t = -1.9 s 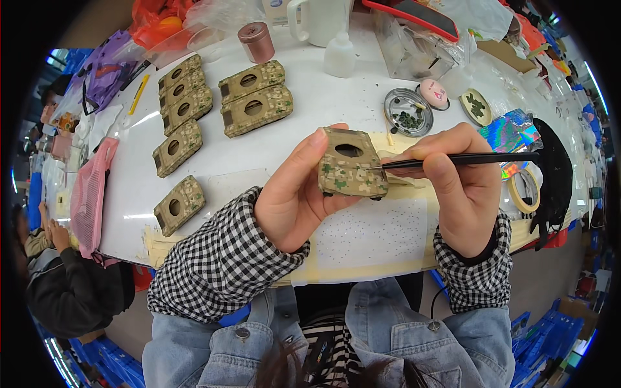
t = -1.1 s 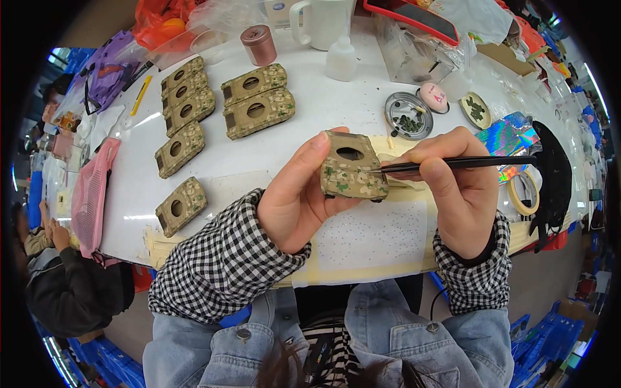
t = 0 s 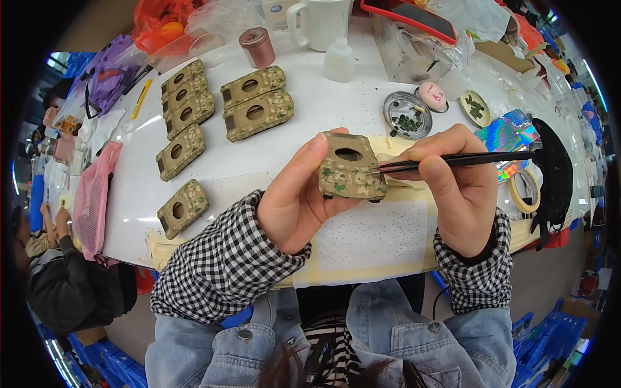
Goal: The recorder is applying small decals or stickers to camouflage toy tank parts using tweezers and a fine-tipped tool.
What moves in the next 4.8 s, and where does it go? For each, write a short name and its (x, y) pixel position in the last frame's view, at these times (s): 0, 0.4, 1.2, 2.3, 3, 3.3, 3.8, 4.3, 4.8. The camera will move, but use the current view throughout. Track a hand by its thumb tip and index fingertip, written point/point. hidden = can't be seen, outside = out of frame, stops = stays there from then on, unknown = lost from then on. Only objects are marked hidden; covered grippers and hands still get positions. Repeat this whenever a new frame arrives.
camouflage toy tank hull: (350, 167) (340, 161) (342, 171) (345, 175) (326, 146) (328, 148) (331, 149) hidden hidden
black tweezers: (454, 160) (492, 177) (491, 203) (467, 181) (474, 195) (435, 237) (419, 212) stops
small wooden applicator stick: hidden (417, 165) (429, 174) (409, 161) (417, 166) stops
left hand: (308, 136)/(350, 135) (301, 133)/(344, 132) (309, 138)/(362, 143) (314, 139)/(366, 147) (290, 123)/(344, 126) stops
right hand: (428, 161)/(419, 152) (463, 157)/(463, 147) (442, 180)/(453, 164) (437, 160)/(430, 155) (455, 193)/(474, 140) (410, 243)/(411, 225) (389, 221)/(393, 217) stops

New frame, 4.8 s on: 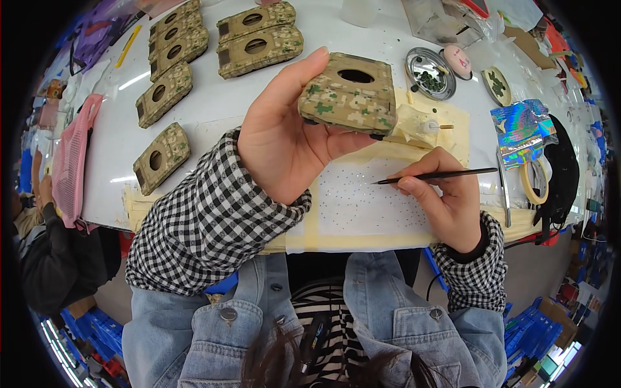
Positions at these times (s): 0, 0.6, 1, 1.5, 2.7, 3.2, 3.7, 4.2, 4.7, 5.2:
camouflage toy tank hull: hidden (350, 93) (351, 93) (351, 91) (358, 114) stops
black tweezers: (436, 176) (437, 175) (437, 176) (443, 176) (506, 118) stops
right hand: (403, 181)/(406, 178) (404, 182)/(407, 178) (403, 182)/(406, 179) (413, 180)/(415, 178) (463, 113)/(451, 106) (461, 116)/(448, 110) (457, 116)/(448, 111) (467, 115)/(456, 106) stops

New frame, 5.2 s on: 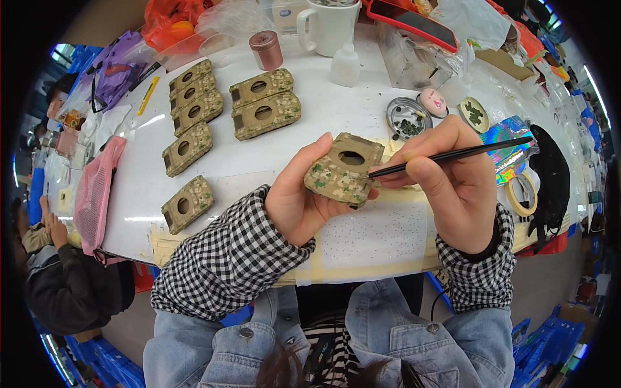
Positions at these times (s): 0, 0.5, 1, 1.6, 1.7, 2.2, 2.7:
camouflage toy tank hull: (344, 169) (343, 163) (341, 145) (244, 205) (244, 212) (217, 231) (210, 233)
black tweezers: (449, 155) (460, 147) (507, 134) (502, 132) (502, 131) (498, 130) (494, 128)
left hand: (315, 135)/(367, 147) (311, 130)/(358, 138) (305, 121)/(331, 115) (263, 224)/(218, 173) (263, 232)/(219, 181) (224, 256)/(193, 223) (212, 259)/(190, 223)
right hand: (415, 161)/(411, 156) (455, 141)/(438, 135) (509, 124)/(489, 104) (492, 112)/(477, 101) (491, 112)/(476, 100) unknown

